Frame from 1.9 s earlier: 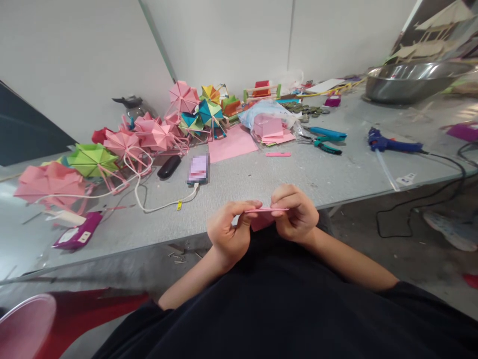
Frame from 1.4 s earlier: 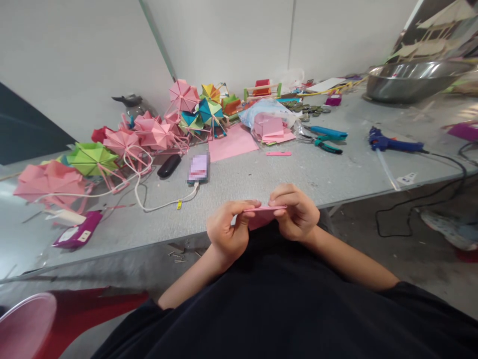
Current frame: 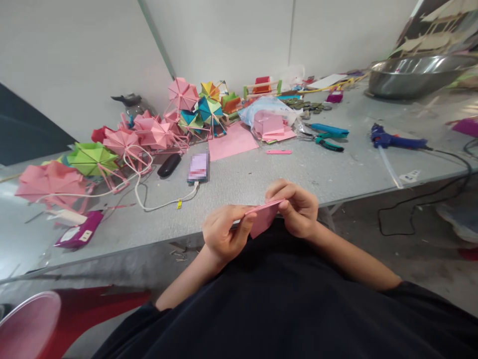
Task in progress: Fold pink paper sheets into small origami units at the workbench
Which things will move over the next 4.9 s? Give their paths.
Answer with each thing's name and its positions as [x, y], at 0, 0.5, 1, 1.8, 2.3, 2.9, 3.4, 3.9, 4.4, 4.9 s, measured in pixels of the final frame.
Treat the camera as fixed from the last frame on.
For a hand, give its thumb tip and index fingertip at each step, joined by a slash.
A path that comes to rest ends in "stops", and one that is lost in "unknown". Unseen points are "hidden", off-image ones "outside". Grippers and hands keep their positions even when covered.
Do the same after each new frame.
folded pink origami paper: [263, 217] [268, 220] [267, 214] [265, 195] [261, 194] [241, 188] [263, 184] [260, 175] [257, 178] [249, 177]
left hand: [255, 213]/[256, 214] [265, 212]/[265, 212] [263, 209]/[267, 209] [269, 212]/[269, 218] [264, 213]/[266, 220] [213, 183]/[213, 188] [266, 208]/[262, 210] [265, 199]/[261, 217] [264, 204]/[266, 214] [255, 202]/[259, 211]
right hand: [279, 205]/[270, 209] [280, 205]/[273, 208] [267, 207]/[265, 212] [271, 211]/[263, 215] [267, 215]/[253, 212] [278, 188]/[276, 170] [273, 181]/[280, 190] [260, 196]/[258, 211] [270, 179]/[271, 201] [308, 159]/[298, 173]

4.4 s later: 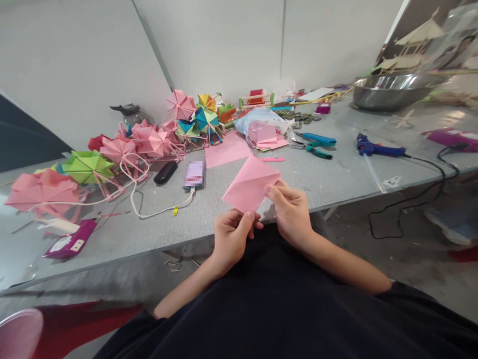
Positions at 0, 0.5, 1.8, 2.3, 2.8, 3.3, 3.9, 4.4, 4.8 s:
folded pink origami paper: [251, 184] [244, 183] [202, 179] [218, 175] [223, 176] [227, 178] [228, 181] [235, 204] [236, 206]
left hand: [257, 209]/[260, 220] [249, 208]/[253, 217] [210, 195]/[214, 203] [224, 196]/[227, 202] [230, 197]/[232, 204] [232, 198]/[232, 207] [233, 202]/[233, 212] [226, 205]/[226, 208] [232, 207]/[230, 208]
right hand: [263, 186]/[265, 206] [298, 167]/[290, 180] [332, 224]/[331, 216] [345, 242]/[344, 239] [326, 230]/[323, 223] outside [220, 193]/[231, 200] [233, 205]/[235, 212] [240, 202]/[241, 211]

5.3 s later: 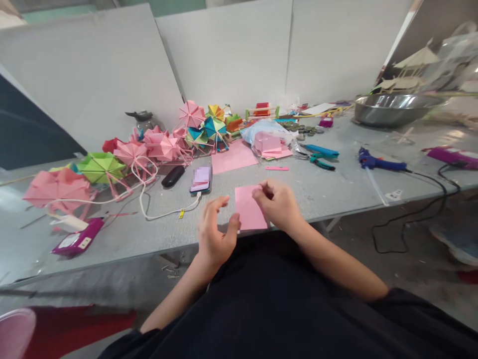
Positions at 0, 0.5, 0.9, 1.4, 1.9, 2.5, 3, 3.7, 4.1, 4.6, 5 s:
left hand: [234, 215]/[234, 204] [257, 245]/[260, 228] [258, 245]/[260, 228] [253, 252]/[252, 222] [249, 254]/[243, 208] [251, 230]/[246, 218] [240, 219]/[241, 208] [237, 222]/[247, 224] [246, 226]/[252, 224] [266, 251]/[261, 220] [281, 225]/[266, 213]
right hand: [252, 191]/[254, 197] [255, 216]/[252, 190] [259, 196]/[263, 191] [251, 241]/[246, 230] [248, 239]/[244, 230] [257, 234]/[249, 227] [254, 231]/[255, 227] [262, 222]/[261, 208] [278, 210]/[283, 193] [279, 201]/[276, 179] [275, 201]/[275, 183]

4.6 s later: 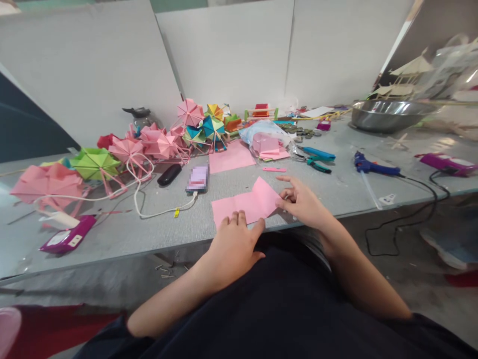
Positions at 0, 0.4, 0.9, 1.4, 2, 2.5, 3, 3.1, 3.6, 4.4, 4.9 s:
left hand: [261, 252]/[257, 221] [276, 226]/[262, 214] [266, 214]/[259, 215] [266, 214]/[260, 215] [274, 231]/[269, 217] [273, 236]/[272, 219] [273, 237]/[273, 220] [273, 238]/[273, 219] [274, 234]/[273, 221] [259, 217]/[262, 203] [258, 214]/[255, 208]
right hand: [275, 203]/[273, 181] [272, 202]/[272, 184] [270, 203]/[270, 188] [267, 203]/[270, 191] [274, 199]/[287, 208] [274, 215]/[278, 213] [272, 215]/[278, 213] [272, 213]/[278, 213] [272, 212]/[274, 213] [269, 213]/[264, 206] [266, 213]/[268, 211]

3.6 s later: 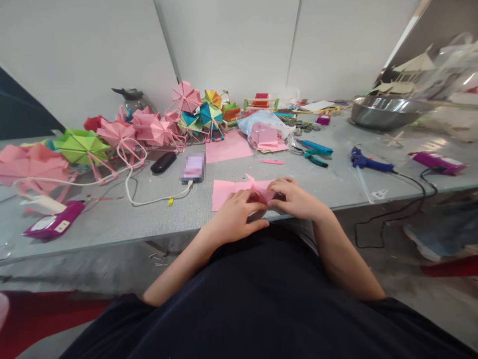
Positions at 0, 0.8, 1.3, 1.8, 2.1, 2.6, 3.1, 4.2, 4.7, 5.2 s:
folded pink origami paper: [244, 188] [249, 193] [248, 191] [250, 191] [251, 188] [249, 191] [249, 189] [251, 192] stops
left hand: [268, 225]/[268, 212] [255, 208]/[258, 194] [253, 205]/[251, 199] [254, 205]/[252, 190] [257, 207]/[258, 199] [268, 223]/[247, 194] [264, 226]/[265, 201] [268, 222]/[262, 213] [265, 220]/[260, 217] [263, 220]/[261, 225]
right hand: [267, 204]/[269, 204] [264, 204]/[260, 198] [261, 205]/[264, 202] [261, 198]/[267, 198] [263, 196]/[266, 196] [265, 196]/[258, 183] [275, 190]/[267, 179] [272, 171]/[264, 169] [287, 182]/[280, 183] [288, 179]/[282, 185]

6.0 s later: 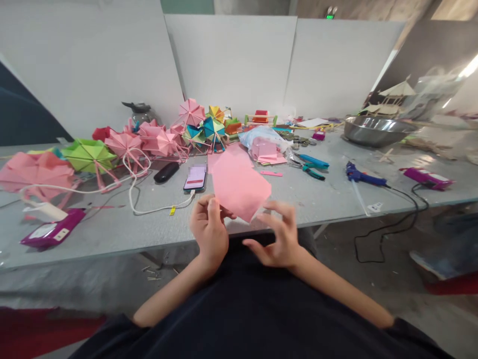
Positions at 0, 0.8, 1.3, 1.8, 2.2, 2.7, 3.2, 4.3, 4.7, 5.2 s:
folded pink origami paper: [238, 183] [236, 208] [239, 211] [237, 205] stops
left hand: [217, 197]/[219, 208] [227, 225]/[230, 219] [234, 236]/[235, 229] [239, 230]/[239, 227] [235, 228]/[236, 218] [237, 224]/[229, 198] [242, 232]/[244, 203] [233, 220]/[234, 214] [233, 213]/[232, 201] [232, 219]/[231, 220]
right hand: [254, 232]/[257, 218] [257, 216]/[254, 217] [251, 225]/[247, 222] [244, 226]/[244, 217] [246, 225]/[239, 217] [244, 226]/[240, 218] [250, 232]/[251, 230] stops

